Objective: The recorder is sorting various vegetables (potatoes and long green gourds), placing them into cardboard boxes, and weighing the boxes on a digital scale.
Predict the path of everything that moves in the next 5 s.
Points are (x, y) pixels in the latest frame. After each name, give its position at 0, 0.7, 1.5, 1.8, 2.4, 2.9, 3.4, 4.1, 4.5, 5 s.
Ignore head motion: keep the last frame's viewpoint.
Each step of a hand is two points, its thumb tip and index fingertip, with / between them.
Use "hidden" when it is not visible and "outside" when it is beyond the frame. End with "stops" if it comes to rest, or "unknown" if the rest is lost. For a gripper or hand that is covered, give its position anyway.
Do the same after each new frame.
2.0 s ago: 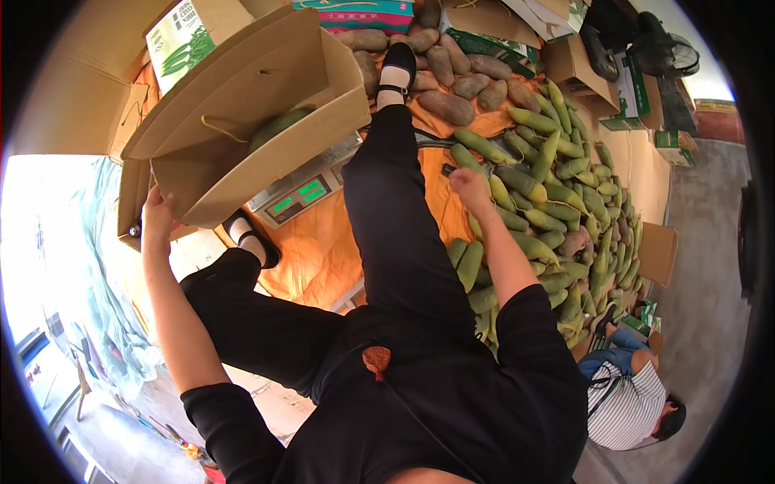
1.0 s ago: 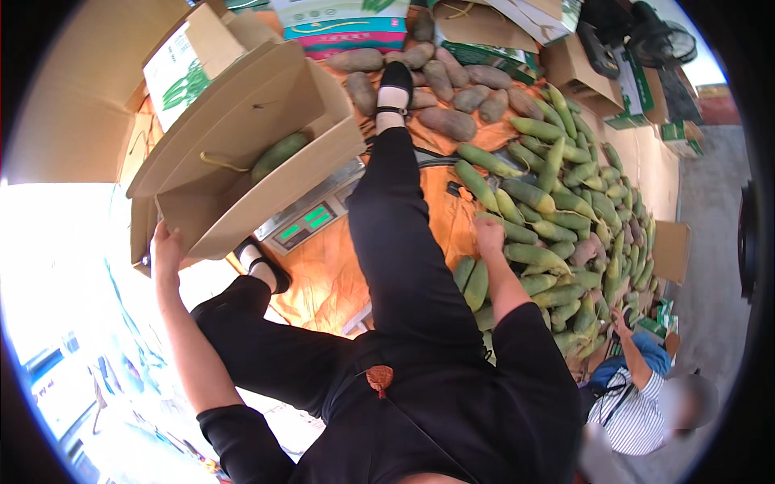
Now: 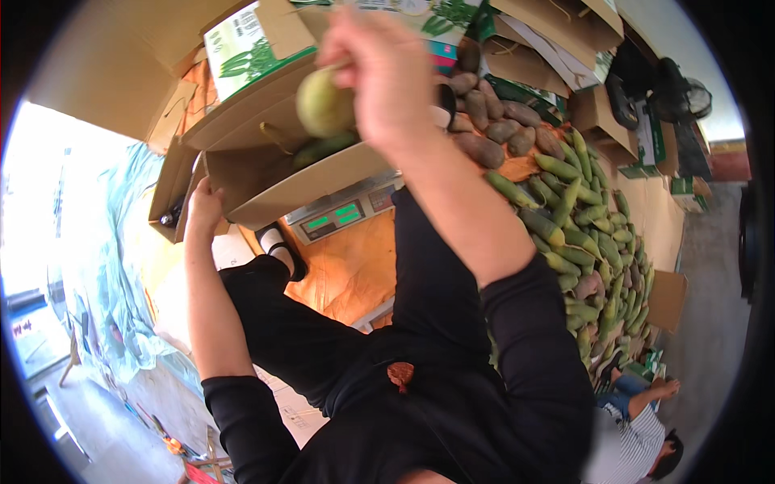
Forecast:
open cardboard gift box with rope handles: (291, 151) (297, 134) (306, 138) (307, 139) (307, 139) (304, 168) (304, 144) (298, 150) (304, 138) (299, 138)
green radish with thin root tail: (325, 103) (318, 151) stops
stubby green radish: (489, 300) (489, 300) (487, 295) (489, 278) (485, 94) (281, 143) (250, 175) stops
long green radish with pale tip: (477, 285) (477, 285) (477, 285) (477, 285) (477, 285) (477, 285) (477, 285) (470, 280) (476, 267) (485, 248)
left hand: (218, 190)/(216, 178) (209, 189)/(211, 178) (217, 188)/(215, 177) (246, 197)/(206, 156) (246, 205)/(240, 203) (248, 207)/(235, 182) (234, 197)/(219, 172) (225, 196)/(206, 176) (239, 197)/(217, 171) (241, 200)/(219, 173)
right hand: (344, 15)/(333, 45) (478, 222)/(476, 223) (474, 304)/(494, 303) (477, 294)/(498, 284) (478, 125)/(509, 82) (304, 156)/(283, 121) (458, 144)/(459, 132) (466, 288)/(477, 270) (464, 286)/(471, 275) (487, 252)/(498, 237)

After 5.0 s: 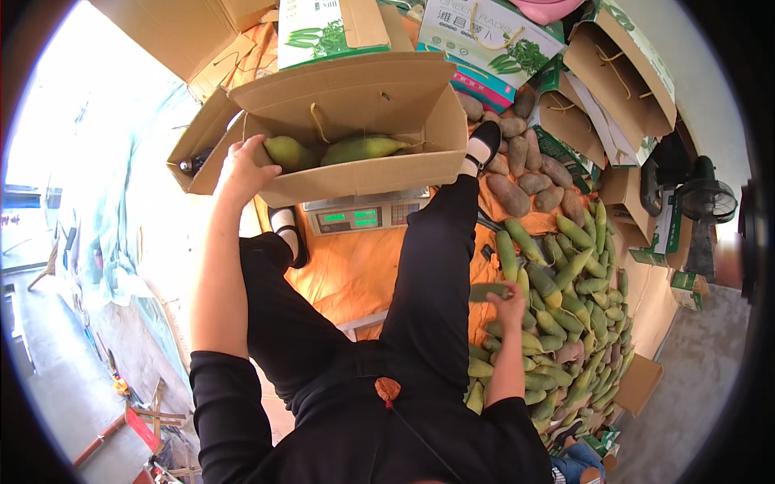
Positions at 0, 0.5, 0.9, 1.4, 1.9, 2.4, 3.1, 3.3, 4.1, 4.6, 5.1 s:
open cardboard gift box with rope handles: (351, 131) (356, 130) (352, 132) (346, 143) (348, 136) (356, 135) (351, 130) (345, 131) (346, 147) (343, 138) (348, 139)
long green radish with pale tip: (488, 292) (541, 150) (393, 133) stops
thick green radish: (485, 358) (485, 358) (485, 358) (485, 358) (485, 358) (500, 291) (512, 158) (410, 107) (355, 150) stops
left hand: (274, 171)/(260, 137) (278, 173)/(263, 135) (276, 171)/(263, 134) (267, 155)/(257, 129) (272, 159)/(258, 129) (276, 160)/(258, 129) (279, 166)/(263, 133) (279, 168)/(263, 133) (267, 156)/(255, 127) (262, 146)/(245, 123) (261, 143)/(243, 120)
right hand: (489, 296)/(503, 285) (583, 188)/(607, 173) (482, 129)/(503, 110) (479, 316)/(483, 312) (452, 363)/(456, 353) (461, 348)/(464, 342) (509, 190)/(532, 146) (422, 143)/(422, 79) (507, 246)/(510, 237) (500, 345)/(505, 341) (519, 348)/(533, 333)

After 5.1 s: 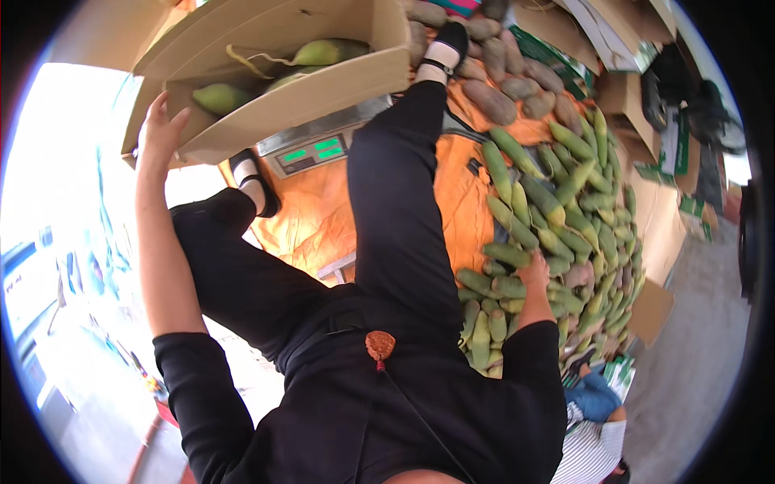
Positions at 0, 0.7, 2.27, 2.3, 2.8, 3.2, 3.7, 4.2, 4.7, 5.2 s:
open cardboard gift box with rope handles: (279, 73) (284, 61) (290, 54) (289, 54) (290, 59) (278, 66) (279, 59) (282, 59) (289, 64) (244, 81)
long curved green radish: (509, 255) (498, 261) (275, 59) stops
left hand: (185, 108)/(165, 93) (193, 113)/(173, 96) (203, 115)/(176, 89) (204, 111)/(177, 87) (204, 106)/(175, 85) (192, 108)/(164, 88) (192, 102)/(164, 87) (183, 115)/(157, 126) (191, 133)/(191, 143) (170, 172)/(169, 181)
right hand: (522, 269)/(536, 250) (512, 279)/(523, 258) (465, 122)/(469, 111) (471, 139)/(475, 129) (459, 227)/(461, 223) (449, 221)/(452, 217) (465, 171)/(465, 165) (397, 23)/(423, 35) (401, 41)/(417, 56) (336, 23)/(350, 33)

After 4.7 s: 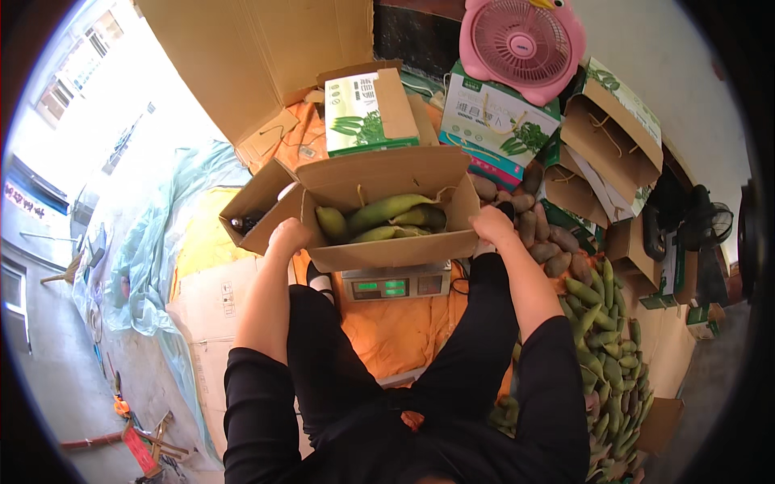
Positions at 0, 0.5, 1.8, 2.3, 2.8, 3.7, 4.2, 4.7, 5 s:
open cardboard gift box with rope handles: (385, 212) (352, 214) (258, 417) (261, 410) (261, 410) hidden hidden hidden hidden
green and white cardboard gift box: (613, 133) (613, 133) (613, 133) (613, 133) (613, 133) (623, 130) (623, 174) (636, 198) (590, 240)
left hand: (304, 235)/(300, 243) (271, 255)/(265, 261) (208, 427)/(206, 425) (190, 417)/(187, 411) (173, 347)/(165, 336) (362, 253)/(367, 238) (364, 253)/(369, 237) (359, 258)/(364, 242) (359, 264)/(362, 249)
right hand: (473, 219)/(481, 231) (443, 202)/(448, 210) (260, 368)/(264, 367) (306, 267)/(307, 267) (473, 211)/(469, 214) (589, 153)/(591, 152) (615, 227)/(614, 227) (620, 239)/(621, 235) (589, 222)/(588, 220)

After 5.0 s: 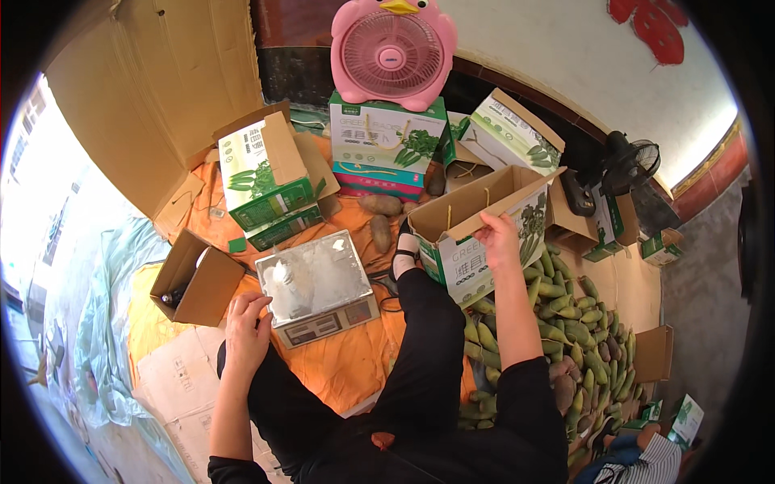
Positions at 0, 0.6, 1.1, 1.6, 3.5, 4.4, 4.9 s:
green and white cardboard gift box: (484, 230) (294, 256) (289, 300) (289, 264) (295, 246) (293, 260) (304, 258)
large light green radish: hidden hidden hidden hidden hidden (429, 260) (303, 287)
left hand: (268, 316)/(266, 301) (246, 293)/(249, 250) (268, 326)/(268, 329) (295, 296)/(293, 288) (276, 314)/(279, 305) (280, 311)/(284, 306) (282, 307)/(286, 304)
right hand: (487, 210)/(485, 207) (429, 196)/(398, 187) (358, 219)/(348, 220) (416, 244)/(411, 241) (387, 296)/(386, 288) (454, 276)/(448, 259) (308, 282)/(310, 271)

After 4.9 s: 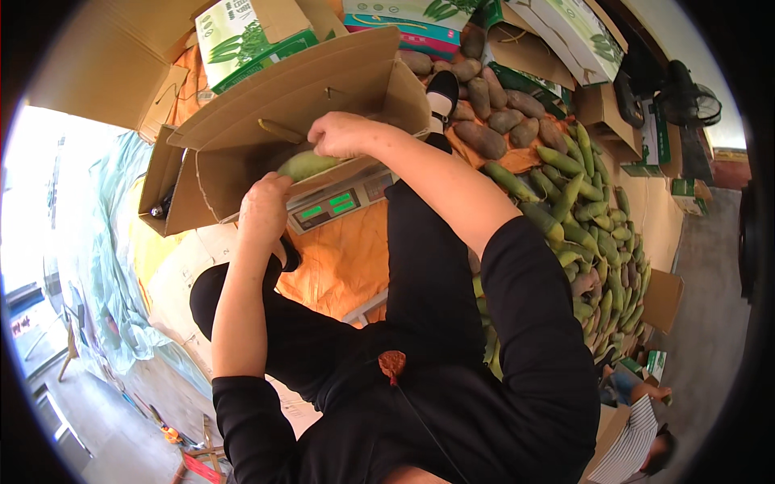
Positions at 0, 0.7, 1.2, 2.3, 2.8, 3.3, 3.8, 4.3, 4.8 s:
large light green radish: (309, 165) (333, 166) stops
plump green radish: hidden hidden hidden (452, 115) (299, 154) stops
white and green printed radish box: hidden (617, 386) (617, 386) (617, 386) (617, 386) (557, 125) (538, 138) (532, 164) (503, 159)
right hand: (315, 158)/(317, 144) (469, 189)/(471, 181) (442, 200)/(442, 184) (435, 128)/(472, 71) (451, 112)/(459, 95) (538, 140)/(544, 147) (560, 161)/(569, 169) (579, 194)/(585, 193) (496, 38)/(497, 36)

